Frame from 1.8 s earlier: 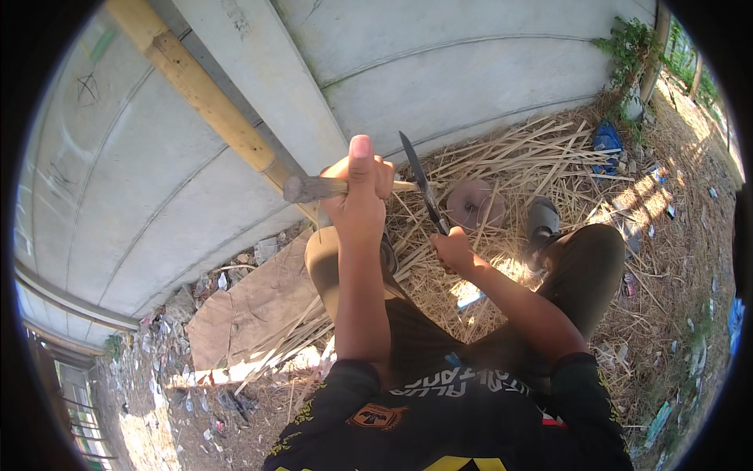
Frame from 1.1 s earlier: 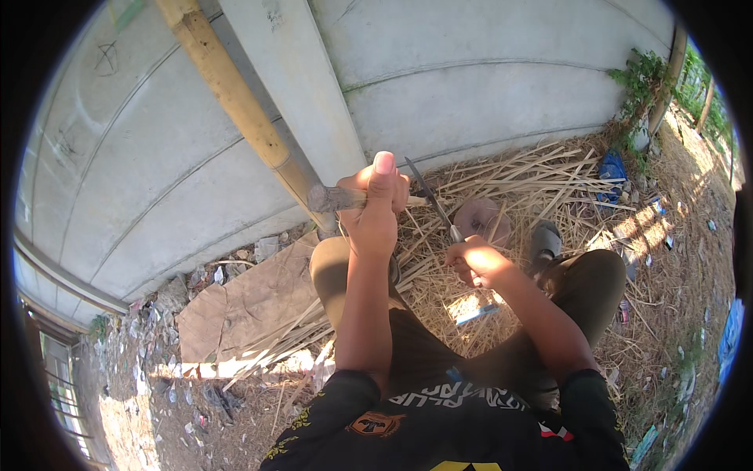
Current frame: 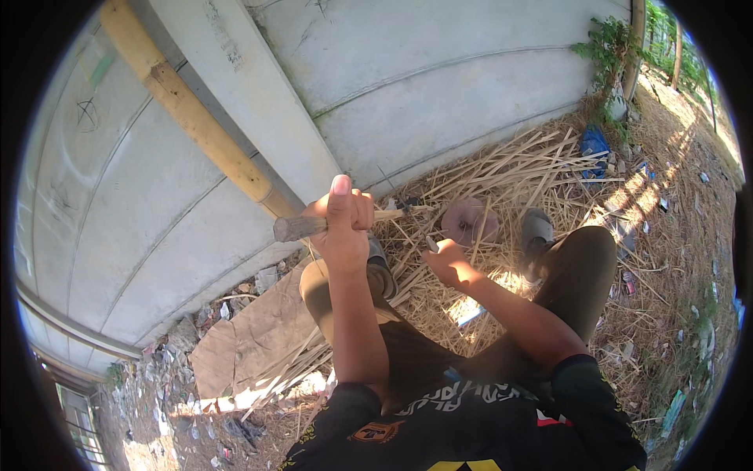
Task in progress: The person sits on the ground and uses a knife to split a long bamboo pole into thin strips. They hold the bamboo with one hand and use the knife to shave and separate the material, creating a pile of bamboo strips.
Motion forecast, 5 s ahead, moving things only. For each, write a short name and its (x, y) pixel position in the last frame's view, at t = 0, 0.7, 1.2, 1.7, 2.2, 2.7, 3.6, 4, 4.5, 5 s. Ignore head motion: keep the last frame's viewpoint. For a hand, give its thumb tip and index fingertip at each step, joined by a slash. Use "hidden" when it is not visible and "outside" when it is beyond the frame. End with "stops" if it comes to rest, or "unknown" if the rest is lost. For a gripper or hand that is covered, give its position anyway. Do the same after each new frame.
large dark-bladed knife: (424, 233) (415, 210) (415, 233) (402, 218) (350, 216) (416, 230) (377, 231) (392, 239) (416, 250) (426, 234)
long bamboo strip with dark end: (347, 220) (375, 227) (381, 230) (368, 231) (378, 225) (389, 226) (375, 229) (317, 247) (353, 272) (355, 278)
left hand: (338, 180)/(338, 228) (360, 188)/(359, 237) (331, 224)/(335, 266) (310, 204)/(325, 258) (294, 191)/(329, 245) (369, 202)/(361, 244) (340, 215)/(315, 264) (260, 232)/(243, 276) (240, 323)/(228, 356) (220, 346)/(221, 369)
right hand: (425, 253)/(434, 264) (421, 251)/(430, 267) (411, 258)/(421, 271) (420, 256)/(429, 269) (391, 264)/(398, 274) (419, 256)/(423, 265) (417, 256)/(422, 264) (404, 271)/(409, 281) (418, 270)/(422, 280) (447, 261)/(453, 267)

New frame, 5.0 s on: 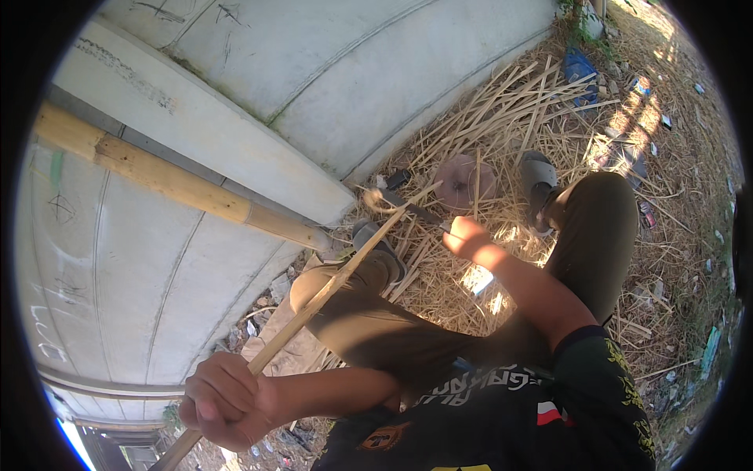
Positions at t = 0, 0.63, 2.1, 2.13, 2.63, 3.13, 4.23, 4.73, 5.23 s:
large dark-bladed knife: (414, 210) (485, 219) (477, 137) (473, 133) (384, 235) (389, 219) (412, 225) (402, 176) (384, 166)
long bamboo strip with dark end: (315, 306) (306, 301) (290, 254) (290, 251) (296, 241) (293, 240) (276, 251) (272, 235) (286, 241)
left hand: (198, 409)/(215, 420) (205, 462)/(218, 456) (249, 228)/(286, 256) (259, 214)/(290, 249) (248, 214)/(278, 250) (252, 208)/(284, 245) (224, 231)/(272, 252) (223, 239)/(266, 196) (224, 238)/(268, 252)
right hand: (444, 234)/(452, 238) (485, 218)/(487, 224) (454, 168)/(474, 179) (452, 170)/(471, 179) (401, 275)/(411, 283) (409, 268)/(415, 272) (429, 252)/(436, 257) (407, 225)/(418, 233) (398, 213)/(405, 224)

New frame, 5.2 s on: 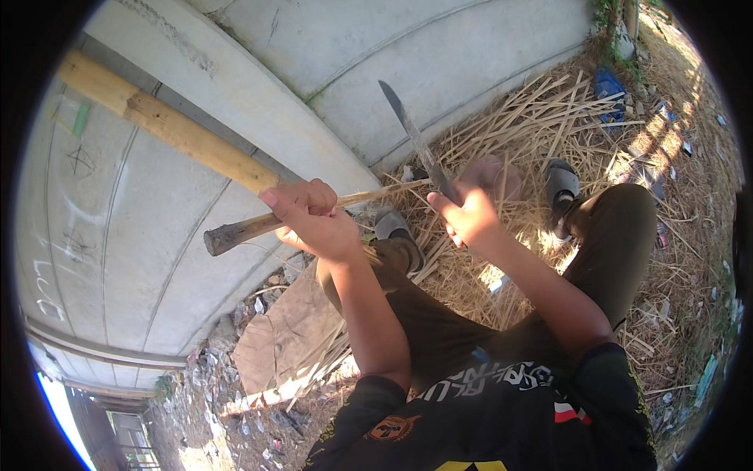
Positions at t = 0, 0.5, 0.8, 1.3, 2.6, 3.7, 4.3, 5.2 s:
large dark-bladed knife: (424, 151) (405, 168) (426, 211) (532, 114) (434, 222) (451, 237) (422, 204) (448, 128)
left hand: (266, 194)/(305, 216) (308, 171)/(323, 215) (341, 150)/(344, 197) (326, 167)/(334, 212) (331, 158)/(334, 202) (325, 174)/(323, 212) (327, 165)/(336, 196) (305, 183)/(303, 220)
right hand: (433, 197)/(437, 208) (434, 212)/(442, 219) (440, 232)/(449, 231) (454, 164)/(461, 183) (460, 232)/(465, 241) (451, 253)/(456, 259) (441, 243)/(449, 246) (455, 171)/(465, 183)

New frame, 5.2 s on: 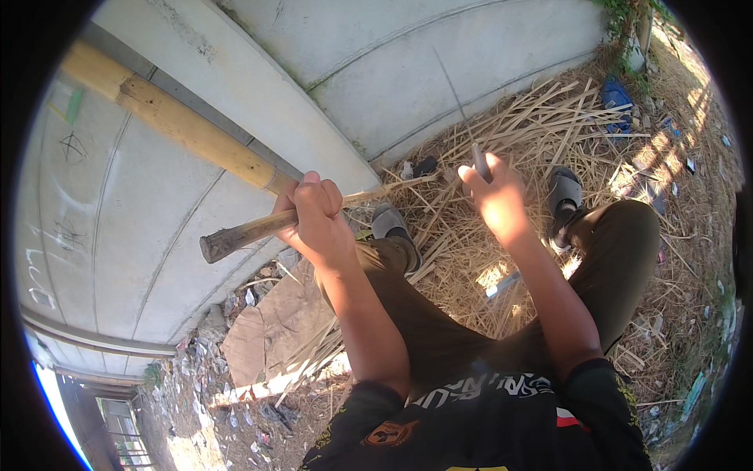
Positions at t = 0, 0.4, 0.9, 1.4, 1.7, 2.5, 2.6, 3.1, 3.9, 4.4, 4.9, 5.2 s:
large dark-bladed knife: (466, 127) (457, 239) (491, 181) (421, 216) (441, 157) (493, 71) (578, 50) (514, 74) (492, 202) (474, 212) (432, 198) (427, 177)
long bamboo strip with dark end: (327, 207) (351, 193) (307, 209) (310, 201) (300, 213) (323, 213) (324, 210) (320, 211) (327, 207) (344, 201) (346, 198) (346, 205)
left hand: (312, 176)/(308, 217) (387, 159)/(359, 198) (304, 178)/(301, 217) (311, 166)/(317, 208) (288, 184)/(293, 221) (316, 178)/(323, 224) (317, 175)/(323, 220) (313, 184)/(311, 230) (312, 176)/(326, 216) (314, 168)/(336, 212) (311, 171)/(326, 217) (311, 177)/(324, 221)
right hand: (470, 173)/(478, 186) (446, 257)/(454, 266) (529, 206)/(541, 204) (441, 224)/(449, 229) (454, 189)/(463, 200) (479, 118)/(496, 137) (527, 91)/(530, 114) (492, 115)/(505, 130) (488, 213)/(496, 221) (460, 218)/(462, 234) (443, 234)/(447, 241) (437, 221)/(441, 235)

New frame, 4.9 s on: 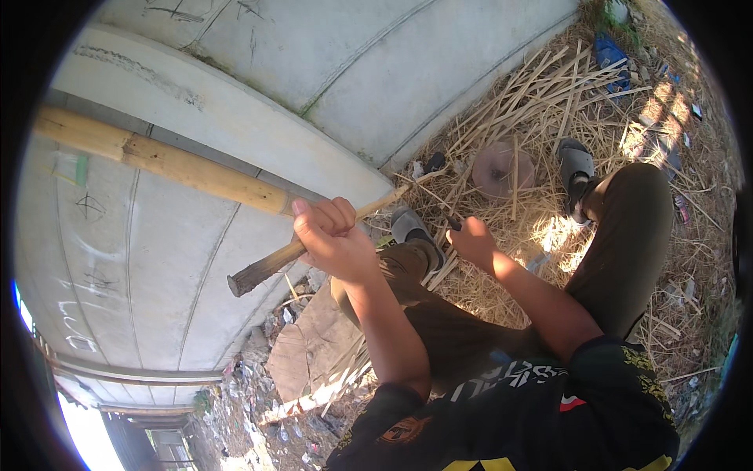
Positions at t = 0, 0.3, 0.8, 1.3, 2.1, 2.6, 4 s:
large dark-bladed knife: (437, 200) (426, 182) (386, 216) (378, 222) (451, 152) (416, 175) (419, 207)
long bamboo strip with dark end: (335, 226) (337, 231) (340, 240) (341, 272) (328, 251) (330, 229) (323, 229)
left hand: (298, 209)/(322, 245) (299, 214)/(321, 249) (268, 243)/(298, 276) (221, 324)/(261, 355) (265, 264)/(282, 287) (299, 205)/(316, 245) (301, 201)/(306, 238)
right hand: (453, 233)/(459, 239) (443, 222)/(450, 235) (433, 244)/(443, 248) (426, 247)/(436, 246) (451, 192)/(460, 207) (442, 230)/(450, 240) (448, 248)/(458, 254)

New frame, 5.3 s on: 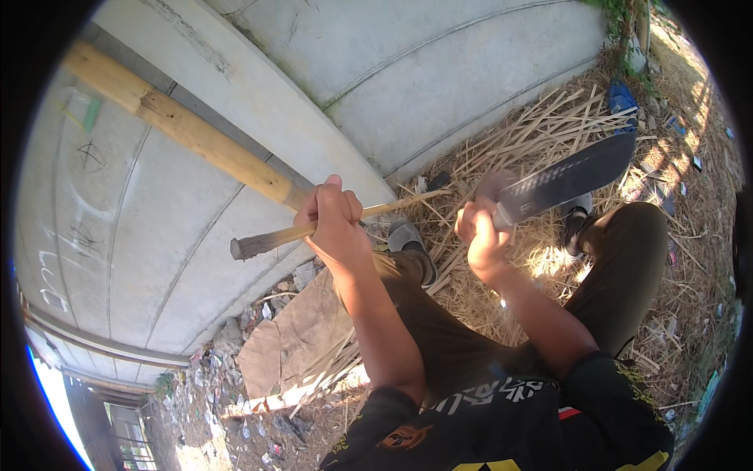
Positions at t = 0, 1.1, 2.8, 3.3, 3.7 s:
large dark-bladed knife: (551, 185) (402, 205) (422, 220) (413, 217) (420, 207)
long bamboo strip with dark end: (341, 220) (357, 224) (358, 219) (344, 221) (324, 232)
left hand: (332, 180)/(338, 217) (299, 210)/(308, 253) (286, 197)/(314, 243) (310, 192)/(325, 233) (300, 205)/(318, 242)
right hand: (462, 212)/(464, 226) (430, 246)/(442, 245) (439, 254)/(446, 263) (446, 235)/(452, 250) (445, 230)/(468, 243)

